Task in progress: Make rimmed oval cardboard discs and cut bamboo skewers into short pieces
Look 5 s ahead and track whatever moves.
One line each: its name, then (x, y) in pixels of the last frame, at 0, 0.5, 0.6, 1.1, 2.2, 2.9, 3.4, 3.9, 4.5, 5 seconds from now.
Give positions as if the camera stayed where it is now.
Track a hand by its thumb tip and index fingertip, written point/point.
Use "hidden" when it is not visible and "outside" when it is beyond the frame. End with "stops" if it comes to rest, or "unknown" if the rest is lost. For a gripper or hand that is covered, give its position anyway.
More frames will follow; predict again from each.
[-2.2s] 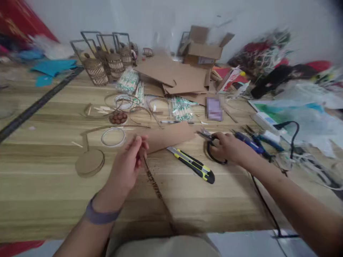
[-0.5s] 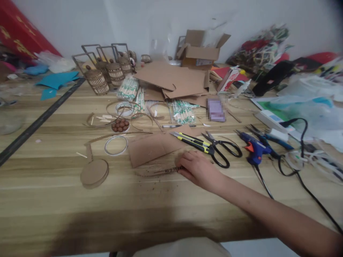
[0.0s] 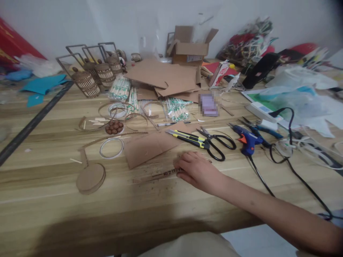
narrow printed cardboard strip: (167, 173) (168, 173) (167, 173) (170, 172) (173, 171) (177, 171) (177, 170) (178, 170) (176, 171) (170, 171)
thin white tape roll: (111, 148) (111, 148) (112, 147) (117, 149) (169, 146) stops
oval cardboard disc: (91, 177) hidden hidden hidden (103, 170) hidden hidden hidden hidden hidden
right hand: (178, 173)/(176, 170) (186, 178)/(180, 170) (186, 181)/(179, 172) (195, 175)/(186, 165) (213, 167)/(206, 160) (210, 163)/(205, 161) (211, 164)/(211, 166) (194, 166)/(191, 162) (179, 173)/(172, 160) (179, 172)/(172, 172)

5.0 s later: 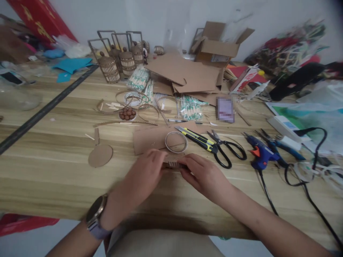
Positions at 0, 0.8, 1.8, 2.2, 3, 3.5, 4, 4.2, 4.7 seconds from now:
narrow printed cardboard strip: (173, 165) (173, 164) (178, 166) (177, 166) (175, 157) (175, 157) (174, 159) (173, 158) (173, 156)
oval cardboard disc: hidden hidden (180, 162) (178, 163) (176, 164) (175, 164) (175, 165) (175, 165) (173, 161)
right hand: (182, 167)/(175, 166) (182, 165)/(178, 166) (192, 161)/(191, 161) (188, 162)/(184, 161) (179, 160)/(175, 159) (178, 160)/(176, 160) (178, 162)/(175, 161) (178, 162)/(174, 161) (179, 161)/(177, 159)

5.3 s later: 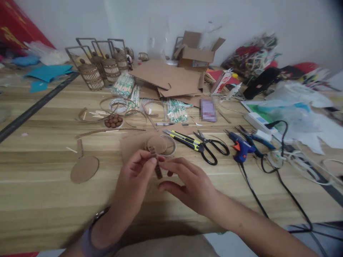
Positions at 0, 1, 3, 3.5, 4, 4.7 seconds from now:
black scissors: (210, 145) (238, 162) (224, 158) (219, 159) stops
narrow printed cardboard strip: (155, 161) (164, 163) (157, 164) (149, 183) (149, 183) (163, 173)
tiny corrugated cardboard piece: hidden hidden (174, 173) (176, 173) (186, 164) (202, 151)
left hand: (156, 157)/(158, 161) (166, 168)/(164, 176) (147, 175)/(151, 182) unknown
right hand: (161, 182)/(161, 168) (220, 183)/(215, 157) (222, 163)/(219, 152) (178, 174)/(176, 176) (218, 156)/(213, 154) (169, 180)/(170, 182)

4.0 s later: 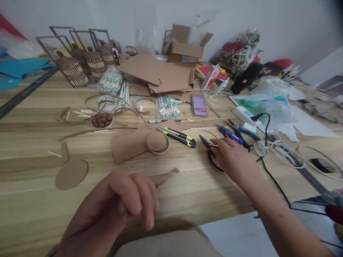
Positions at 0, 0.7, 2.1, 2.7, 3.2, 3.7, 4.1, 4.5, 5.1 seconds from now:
narrow printed cardboard strip: (159, 183) (156, 170) (155, 170) (155, 170) (155, 170) (155, 170) (155, 170) (155, 170) hidden
thin white tape roll: (159, 143) (159, 143) (152, 155) (150, 175) (146, 181) (152, 174) (157, 183) (159, 184) (150, 166)
tiny corrugated cardboard piece: (187, 156) (201, 145) stops
left hand: (137, 204)/(139, 217) (125, 174)/(124, 183) (129, 173)/(134, 168) (150, 187)/(159, 182) (126, 174)/(123, 183) (134, 172)/(135, 169) (153, 189)/(159, 179) (153, 189)/(158, 187) (152, 178)/(151, 176)
right hand: (210, 149)/(205, 148) (164, 178)/(165, 179) (166, 154)/(164, 159) (156, 186)/(161, 188) (170, 187)/(166, 190) (164, 174)/(165, 183) (156, 183)/(161, 188) (155, 183)/(160, 190) (155, 178)/(155, 158)

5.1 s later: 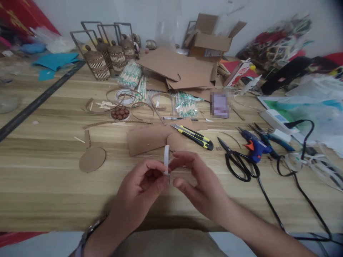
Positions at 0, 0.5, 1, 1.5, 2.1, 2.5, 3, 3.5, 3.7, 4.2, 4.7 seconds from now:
narrow printed cardboard strip: hidden hidden (174, 169) (172, 174) (162, 174) (154, 174) (149, 174) hidden hidden hidden hidden
thin white tape roll: (167, 164) (178, 166) (206, 205) (202, 190) (197, 190) (178, 187) (175, 186) stops
left hand: (167, 176)/(166, 174) (161, 187)/(176, 178) (150, 177)/(157, 180) (154, 171)/(158, 179) (145, 176)/(152, 181) (143, 177)/(150, 174) (142, 177)/(151, 173) (141, 178)/(151, 174) (142, 177)/(151, 175) (144, 175)/(150, 181) (147, 177)/(149, 184)
right hand: (172, 177)/(172, 156) (183, 170)/(177, 171) (194, 197)/(197, 204) (185, 182)/(190, 186) (178, 179)/(179, 184) (159, 175)/(159, 179) (155, 173)/(156, 178) (155, 172)/(155, 175) (154, 171)/(154, 174) (153, 172)/(155, 176) (156, 171)/(160, 181)

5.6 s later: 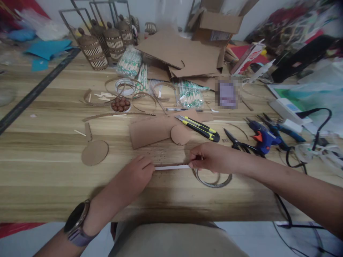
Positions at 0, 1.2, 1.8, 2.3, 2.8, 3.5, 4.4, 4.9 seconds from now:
narrow printed cardboard strip: (173, 166) (173, 164) (175, 163) (175, 165) (176, 167) (176, 167) (178, 166) (192, 165)
left hand: (152, 168)/(152, 178) (150, 170)/(158, 173) (167, 170)/(169, 170) (167, 170)/(170, 173) (159, 174)/(167, 175) (156, 172)/(174, 170) (168, 172)/(177, 172) (178, 170)/(184, 170)
right hand: (190, 165)/(194, 170) (190, 161)/(193, 165) (188, 161)/(192, 164) (187, 160)/(188, 168) (192, 164)/(196, 172) (198, 164)/(199, 166) (198, 163)/(200, 165) (200, 162)/(201, 171)

